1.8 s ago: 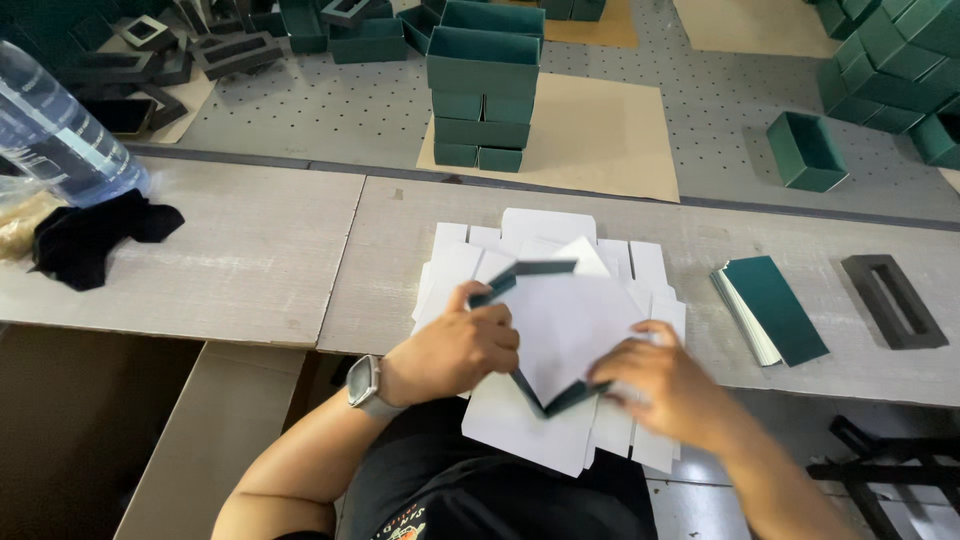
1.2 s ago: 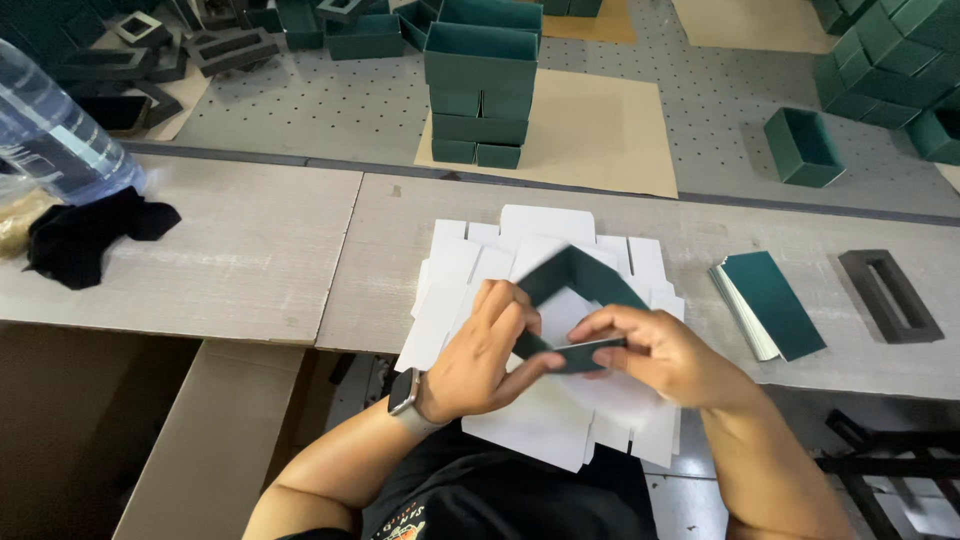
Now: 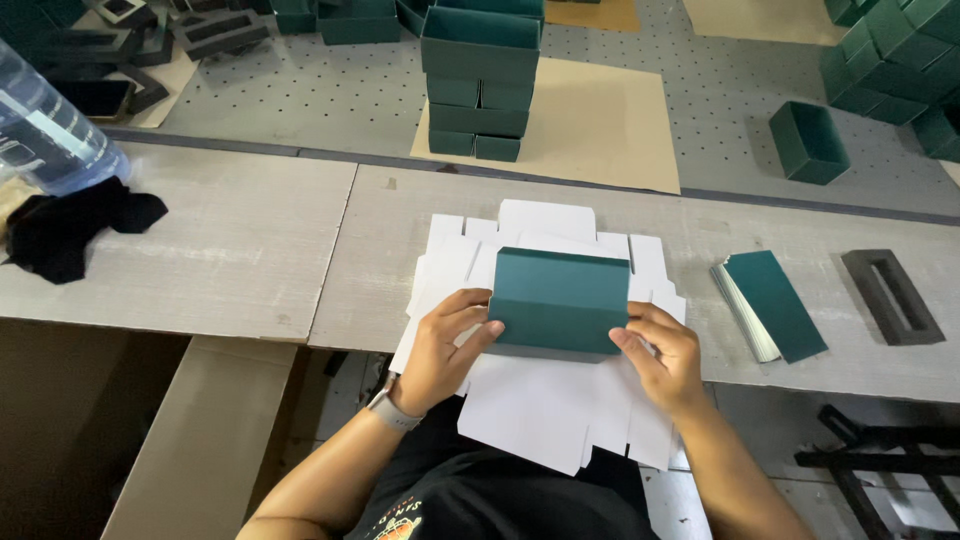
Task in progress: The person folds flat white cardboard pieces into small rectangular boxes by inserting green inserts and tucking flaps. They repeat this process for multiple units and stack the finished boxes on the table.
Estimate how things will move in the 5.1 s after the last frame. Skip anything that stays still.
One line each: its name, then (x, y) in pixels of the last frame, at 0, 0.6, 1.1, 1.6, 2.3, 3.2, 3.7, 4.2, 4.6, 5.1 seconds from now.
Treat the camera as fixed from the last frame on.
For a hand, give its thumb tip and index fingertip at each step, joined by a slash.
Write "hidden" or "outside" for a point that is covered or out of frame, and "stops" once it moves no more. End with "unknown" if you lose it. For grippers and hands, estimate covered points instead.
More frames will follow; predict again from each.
green cardboard box: (558, 303) (551, 313) (553, 331) (553, 329) (549, 327) (549, 334) (552, 335) (551, 315) (546, 316) (559, 326)
green insert card: (775, 305) (775, 305) (775, 305) (775, 305) (775, 305) (775, 305) (775, 305) (768, 285) (771, 285) (556, 323)
left hand: (498, 323)/(500, 323) (497, 330)/(466, 263) (505, 365)/(489, 300) (506, 354)/(494, 325) (481, 365)/(506, 365) (543, 365)/(525, 369) (541, 364)/(526, 365) (521, 340)/(558, 327) (501, 355)/(492, 261) (512, 363)/(507, 280)
right hand: (619, 333)/(618, 341) (602, 327)/(608, 336) (601, 367)/(611, 364) (605, 357)/(609, 323) (614, 359)/(597, 358) (562, 393)/(572, 381) (565, 392)/(572, 377) (755, 321)/(774, 298) (770, 308)/(767, 309) (569, 335)/(564, 337)

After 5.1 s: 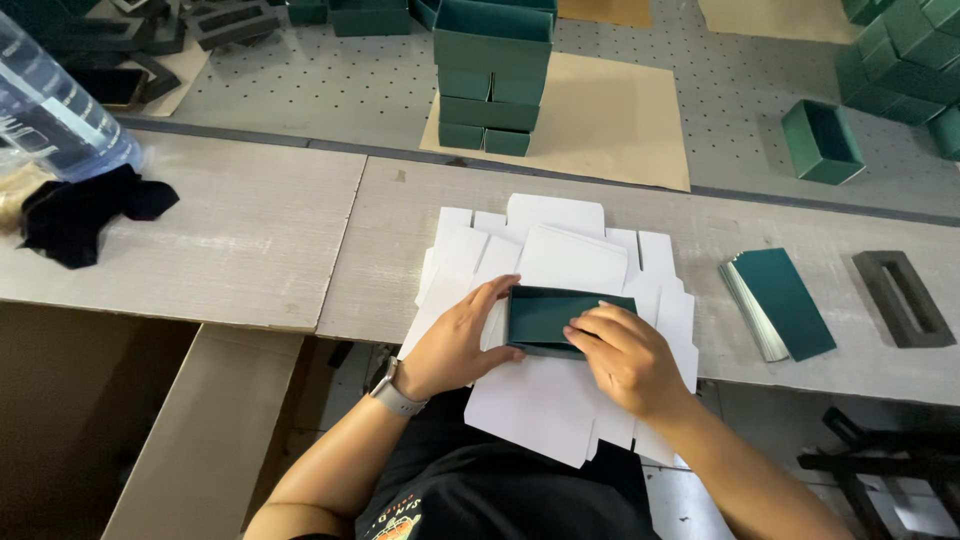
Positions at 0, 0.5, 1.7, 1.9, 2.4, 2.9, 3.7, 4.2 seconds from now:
green cardboard box: (567, 322) (570, 322) (568, 322) (569, 323) (565, 277) outside outside outside
green insert card: (564, 320) (569, 322) (568, 327) (569, 327) (563, 280) hidden hidden hidden
white and green flat box blank: (546, 375) (546, 375) (546, 375) (546, 375) (546, 375) (546, 375) (531, 340) (553, 309)
stack of flat white box blanks: (550, 360) (550, 360) (550, 360) (550, 360) (550, 360) (550, 360) (530, 331) (553, 314)
left hand: (519, 358)/(516, 276) (530, 355)/(522, 295) (499, 315)/(496, 306) (523, 337)/(503, 315) (396, 281)/(395, 278) (399, 282)/(395, 287) (425, 364)/(429, 294) (456, 376)/(445, 311)
right hand: (577, 332)/(571, 335) (628, 334)/(621, 306) (611, 351)/(611, 322) (603, 337)/(603, 314) (627, 310)/(620, 301) (501, 4)/outside (585, 333)/(596, 263) (679, 391)/(702, 331)

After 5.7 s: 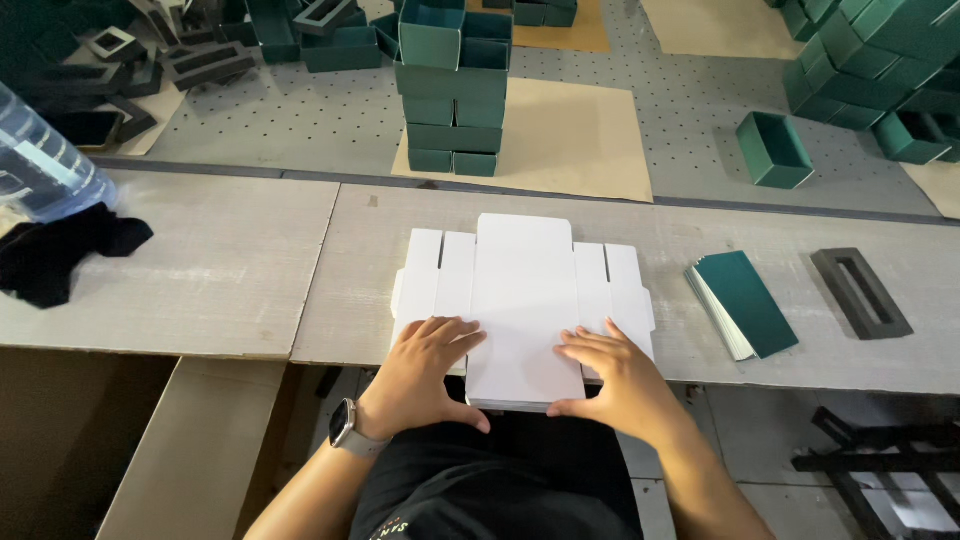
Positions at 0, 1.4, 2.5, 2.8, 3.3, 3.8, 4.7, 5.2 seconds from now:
white and green flat box blank: (523, 312) (524, 306) (520, 295) (525, 295) (523, 303) (523, 297) (525, 293) (551, 301)
stack of flat white box blanks: (523, 318) (478, 385) stops
left hand: (491, 438)/(481, 339) (483, 363)/(482, 331) (502, 312)/(463, 282) (493, 299)/(471, 271) (485, 344)/(506, 330) (503, 331)/(498, 333) (493, 306)/(504, 271) (509, 306)/(522, 271)
right hand: (548, 416)/(555, 353) (563, 360)/(566, 336) (545, 305)/(589, 255) (571, 316)/(576, 300) (550, 344)/(548, 326) (550, 331)/(552, 326) (570, 312)/(557, 284) (687, 343)/(708, 256)

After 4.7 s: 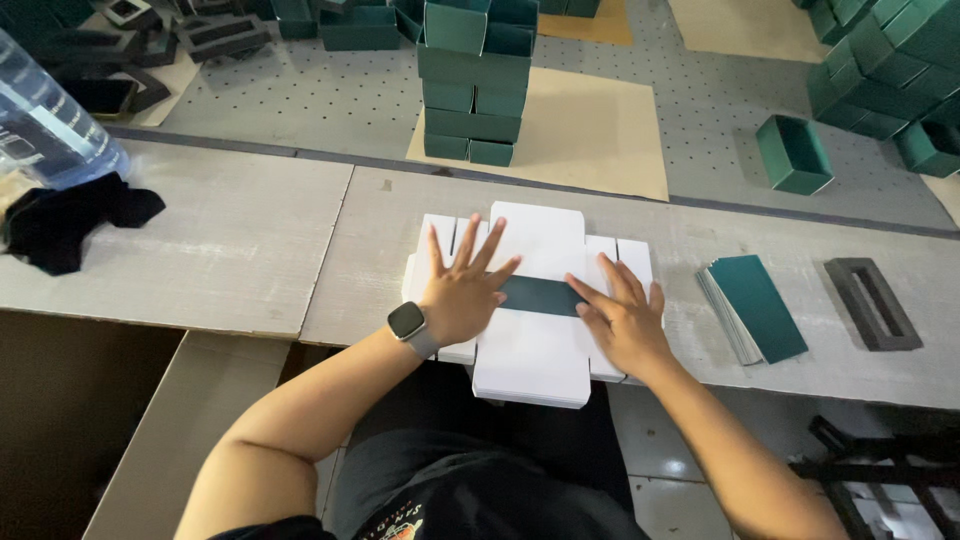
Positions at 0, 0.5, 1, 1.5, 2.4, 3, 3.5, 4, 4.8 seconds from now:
white and green flat box blank: (537, 285) (568, 293) (534, 289) (523, 278) (530, 284) (530, 271) (525, 284) stops
left hand: (504, 296)/(517, 261) (524, 297)/(540, 262) (468, 402)/(504, 308) (492, 311)/(439, 212) (520, 388)/(508, 339) (517, 320)/(520, 304) (500, 428)/(499, 352) (497, 427)/(496, 353) (483, 353)/(515, 332)
right hand: (581, 306)/(569, 277) (702, 344)/(729, 257) (576, 373)/(555, 359) (557, 316)/(603, 261) (535, 372)/(543, 342) (543, 328)/(555, 292) (545, 367)/(519, 358) (464, 308)/(408, 302) (636, 344)/(602, 297)

